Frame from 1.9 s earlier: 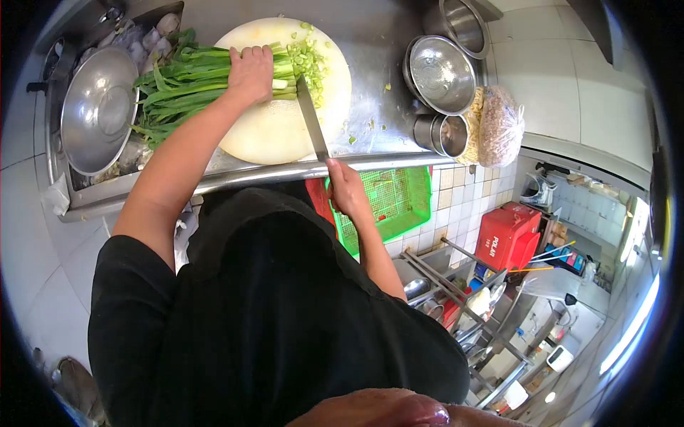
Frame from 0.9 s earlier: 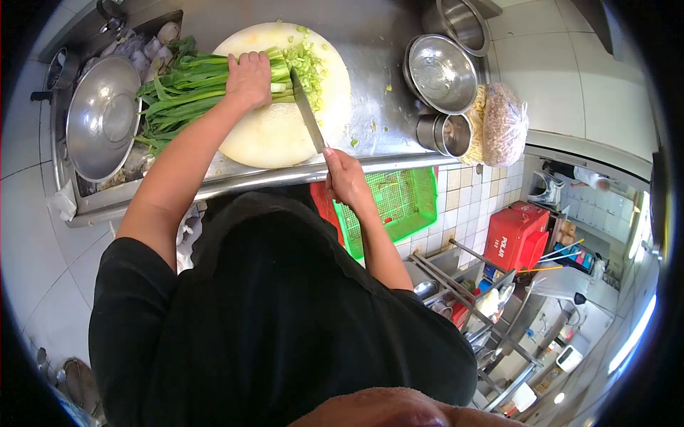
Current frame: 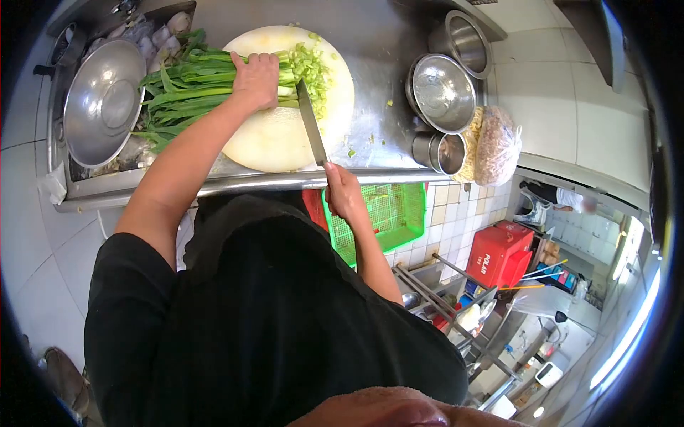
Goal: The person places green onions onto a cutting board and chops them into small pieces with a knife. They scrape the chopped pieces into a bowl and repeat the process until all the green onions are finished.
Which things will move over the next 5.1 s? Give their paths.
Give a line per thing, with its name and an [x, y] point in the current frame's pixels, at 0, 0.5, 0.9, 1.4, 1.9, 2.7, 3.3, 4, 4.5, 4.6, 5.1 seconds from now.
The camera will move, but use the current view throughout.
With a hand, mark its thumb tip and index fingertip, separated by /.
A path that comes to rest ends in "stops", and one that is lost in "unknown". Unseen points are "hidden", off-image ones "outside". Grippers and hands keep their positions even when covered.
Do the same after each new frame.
cleaver with wooden handle: [311, 124] [299, 90] [309, 122] [297, 92] [302, 112] [294, 85] [292, 85] [288, 81] [301, 118] [298, 101] [276, 57]
left hand: [267, 93]/[267, 62] [266, 88]/[266, 61] [266, 91]/[266, 62] [266, 91]/[265, 64] [264, 88]/[264, 61] [266, 105]/[257, 46] [258, 102]/[255, 53] stops
right hand: [326, 163]/[324, 167] [310, 129]/[308, 135] [324, 158]/[320, 167] [311, 139]/[310, 141] [316, 149]/[313, 158] [307, 131]/[303, 135] [302, 119]/[300, 130] [299, 121]/[297, 128] [319, 156]/[316, 165] [314, 145]/[310, 155] [285, 98]/[283, 111]

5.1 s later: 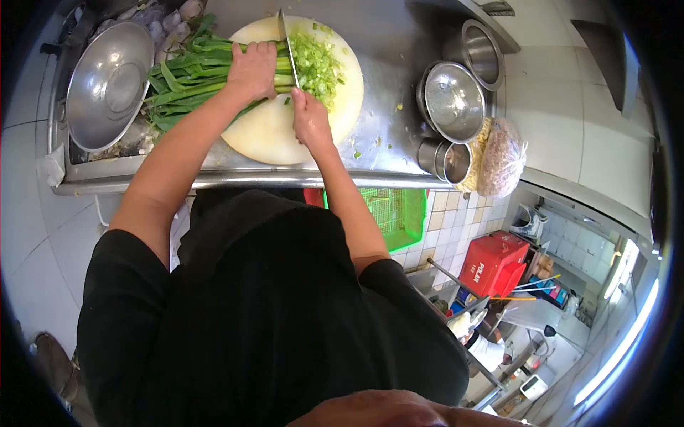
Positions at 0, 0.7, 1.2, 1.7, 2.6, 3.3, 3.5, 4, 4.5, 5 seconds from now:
cleaver with wooden handle: [290, 51] [299, 79] [295, 86] [297, 78] [318, 115] [377, 137] [392, 157] [402, 202] [432, 213] [368, 158]
bunch of green onions: [214, 77] [213, 76] [211, 76] [210, 75] [207, 86] [224, 91] [217, 87] stops
steel colander bowl: [454, 101] [454, 101] [454, 101] [454, 101] [454, 101] [454, 101] [454, 101] [457, 102] [396, 147] [390, 140]
left hand: [268, 93]/[268, 48] [268, 91]/[265, 48] [266, 92]/[265, 51] [267, 88]/[264, 49] [267, 101]/[261, 54] [300, 65]/[274, 29] [328, 57]/[312, 23] [437, 113]/[436, 106] [360, 157]/[366, 152] [315, 104]/[316, 72]
right hand: [296, 94]/[293, 107] [313, 127]/[307, 136] [305, 121]/[302, 136] [312, 124]/[302, 138] [339, 155]/[328, 178] [373, 186]/[355, 198] [378, 201]/[362, 206] [379, 228]/[369, 233] [401, 232]/[396, 237] [362, 209]/[356, 209]

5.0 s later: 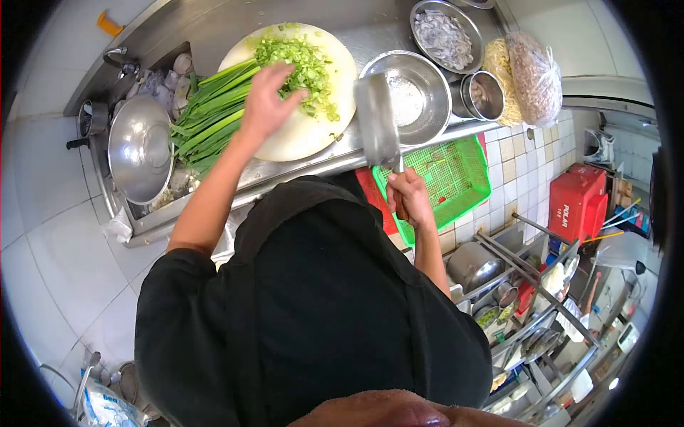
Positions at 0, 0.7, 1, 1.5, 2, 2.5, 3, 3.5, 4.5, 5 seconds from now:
cleaver with wooden handle: [379, 122] [327, 112] [337, 112] [420, 112] [348, 56] [343, 77] [358, 106] [356, 108] [350, 106] [343, 100]
chopped green onion pieces: [299, 68] [311, 72] [321, 75] [398, 105] [394, 97] stops
left hand: [303, 93]/[291, 66] [327, 61]/[297, 47] [333, 62]/[321, 47] [400, 80]/[396, 69] [320, 49]/[300, 37] [267, 65]/[262, 53] [318, 69]/[306, 62] [315, 115]/[316, 111] [326, 63]/[297, 49] [323, 71]/[296, 60]
right hand: [392, 174]/[388, 176] [347, 128]/[339, 132] [351, 135]/[345, 132] [421, 165]/[426, 153] [385, 97]/[382, 84] [375, 121]/[374, 119] [377, 148]/[374, 142] [376, 149]/[374, 143] [366, 148]/[367, 148] [355, 141]/[354, 139]

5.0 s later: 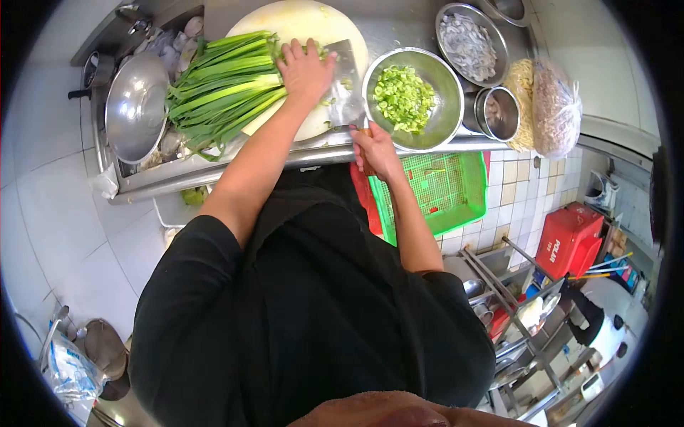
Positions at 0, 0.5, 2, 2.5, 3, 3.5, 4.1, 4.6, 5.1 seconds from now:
cleaver with wooden handle: [344, 88] [379, 106] [308, 55] stops
bunch of green onions: [224, 89] [224, 89] [228, 77] [227, 64] [225, 79] [220, 82] [230, 72] stops
left hand: [333, 55]/[307, 39] [375, 61]/[374, 48] [244, 80]/[250, 37] [256, 78]/[253, 30] [255, 70]/[256, 45] [259, 68]/[258, 45] [257, 72]/[253, 37] [256, 70]/[248, 38] [272, 36]/[262, 19]
right hand: [351, 133]/[351, 131] [369, 145]/[369, 136] [253, 72]/[254, 63] [279, 83]/[285, 87] outside [253, 12]/[257, 7] [262, 33]/[267, 32] [275, 69]/[263, 40] [274, 64]/[264, 31]

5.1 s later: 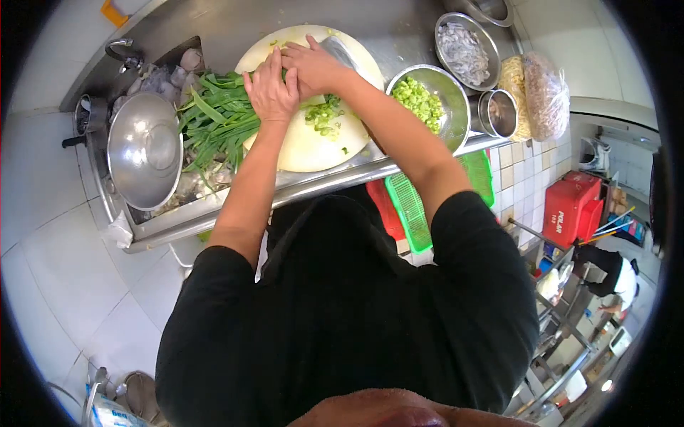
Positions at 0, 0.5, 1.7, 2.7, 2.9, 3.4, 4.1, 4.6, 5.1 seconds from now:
cleaver with wooden handle: [342, 58] [343, 75] [366, 120] [319, 74] [320, 79] [314, 63] [302, 49] [307, 61] [312, 73]
right hand: [295, 94]/[280, 61] [364, 130]/[373, 110] [392, 158]/[397, 173] [341, 112]/[339, 117] [342, 114]/[340, 121] [335, 97]/[334, 111] [320, 73]/[322, 86] [323, 92]/[327, 103] [334, 109]/[333, 120]

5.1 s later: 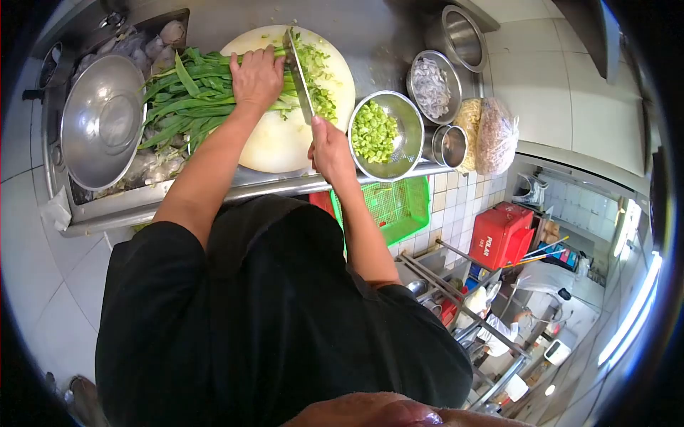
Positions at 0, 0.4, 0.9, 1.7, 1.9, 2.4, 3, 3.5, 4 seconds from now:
cleaver with wooden handle: [300, 78] [287, 49] [312, 100] [288, 68] [283, 45] [288, 73] [290, 81] [289, 74] [276, 40]
right hand: [316, 118]/[308, 128] [298, 83]/[293, 95] [329, 134]/[319, 151] [299, 104]/[295, 112] [295, 75]/[290, 91] [301, 110]/[298, 113] [305, 120]/[301, 125] [308, 110]/[302, 128] [294, 64]/[291, 89]

